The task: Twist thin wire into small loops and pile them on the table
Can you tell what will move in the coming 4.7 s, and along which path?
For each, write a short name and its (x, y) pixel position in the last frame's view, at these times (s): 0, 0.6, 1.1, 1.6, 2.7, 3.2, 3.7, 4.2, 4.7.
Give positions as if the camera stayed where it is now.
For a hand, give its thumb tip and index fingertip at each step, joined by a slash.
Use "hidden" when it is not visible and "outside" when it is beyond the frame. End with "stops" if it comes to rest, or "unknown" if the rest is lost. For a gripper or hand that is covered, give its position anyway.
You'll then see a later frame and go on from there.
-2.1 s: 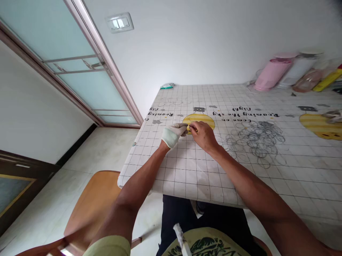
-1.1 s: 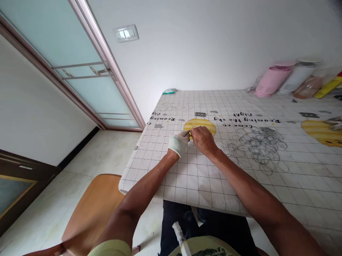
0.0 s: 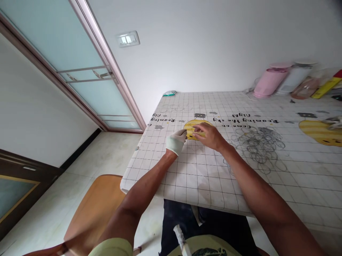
thin wire strand: (190, 132) (190, 131) (189, 133) (189, 134) (188, 138) (188, 139) (188, 133) (188, 134) (189, 121)
left hand: (185, 132)/(189, 131) (185, 132)/(189, 131) (184, 129)/(187, 129) (187, 132)/(189, 134) (184, 142)/(175, 148) (179, 131)/(181, 133) (182, 128)/(183, 130) (183, 130)/(184, 132) (173, 127)/(175, 131)
right hand: (194, 133)/(192, 129) (194, 133)/(192, 126) (193, 133)/(192, 136) (192, 134)/(193, 136) (192, 138)/(192, 140) (192, 141)/(191, 143) (192, 135)/(194, 138) (190, 136)/(194, 140) (198, 112)/(201, 113)

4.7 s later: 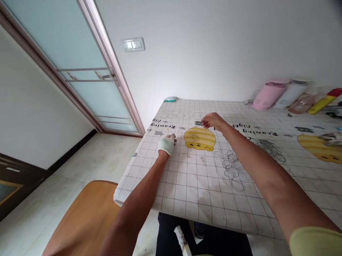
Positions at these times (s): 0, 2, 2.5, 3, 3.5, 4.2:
thin wire strand: (190, 129) (192, 151) (199, 151) (198, 152) (202, 145) (206, 145)
left hand: (174, 135)/(176, 139) (181, 140)/(181, 141) (192, 144)/(192, 144) (193, 146)/(194, 147) (196, 144)/(197, 146) (201, 147)/(203, 151)
right hand: (200, 120)/(202, 121) (196, 161)/(191, 153) (205, 157)/(201, 154) (200, 155)/(202, 156) (206, 148)/(207, 146) (209, 145)/(205, 150)

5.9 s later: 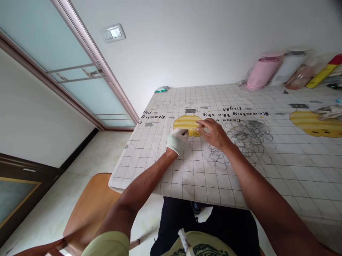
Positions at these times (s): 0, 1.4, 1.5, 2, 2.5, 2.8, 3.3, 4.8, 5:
thin wire strand: (193, 129) (198, 134) (198, 134) (198, 134) (198, 135) (198, 135) (196, 134) (194, 137) (194, 139)
left hand: (187, 132)/(190, 134) (198, 136)/(199, 139) (199, 134)/(200, 139) (198, 138)/(198, 141) (199, 139)/(199, 143) (196, 139)/(196, 142) (191, 136)/(189, 138) (190, 130)/(191, 133) (194, 133)/(195, 131)
right hand: (199, 128)/(195, 125) (197, 130)/(198, 134) (197, 130)/(198, 133) (197, 129)/(198, 131) (197, 131)/(196, 132) (198, 131)/(199, 133) (200, 133)/(200, 134) (195, 140)/(198, 143) (194, 143)/(196, 146)

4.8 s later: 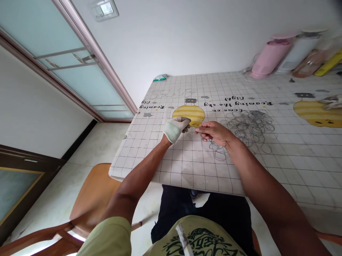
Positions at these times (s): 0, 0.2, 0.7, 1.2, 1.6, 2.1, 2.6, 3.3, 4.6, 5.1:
thin wire strand: (193, 127) (194, 129) (193, 126) (193, 125) (190, 126) (191, 121) (197, 107) (189, 103) (185, 115) (185, 119)
left hand: (190, 120)/(191, 123) (194, 123)/(194, 121) (189, 119)/(191, 122) (186, 118)/(186, 122) (186, 118)/(184, 121) (177, 109)/(180, 117) (180, 117)/(182, 123) (176, 111)/(179, 112) (182, 113)/(184, 118) (181, 118)/(182, 121)
right hand: (195, 130)/(198, 134) (193, 133)/(196, 137) (194, 128)/(195, 133) (197, 127)/(200, 131) (193, 131)/(195, 133) (199, 123)/(201, 126) (206, 101)/(210, 104) (198, 96)/(201, 100) (187, 115)/(189, 118) (185, 122)/(188, 121)

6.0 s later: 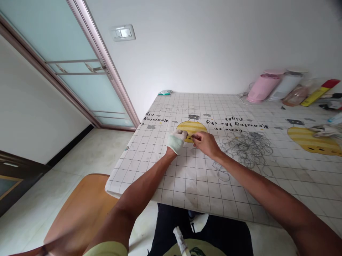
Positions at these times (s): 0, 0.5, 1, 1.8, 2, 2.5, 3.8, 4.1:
thin wire strand: (190, 135) (192, 130) (196, 131) (197, 132) (196, 132) (198, 126) (207, 123) (201, 127)
left hand: (185, 132)/(187, 137) (180, 126)/(185, 131) (188, 133)/(190, 139) (193, 134)/(193, 136) (191, 134)/(191, 136) (188, 131)/(189, 134) (184, 132)/(186, 130) (177, 129)/(180, 128)
right hand: (191, 139)/(191, 140) (199, 132)/(197, 132) (202, 131)/(199, 132) (203, 131)/(200, 134) (202, 132)/(198, 134) (208, 122)/(205, 125) (225, 116)/(223, 118) (221, 129)/(219, 131)

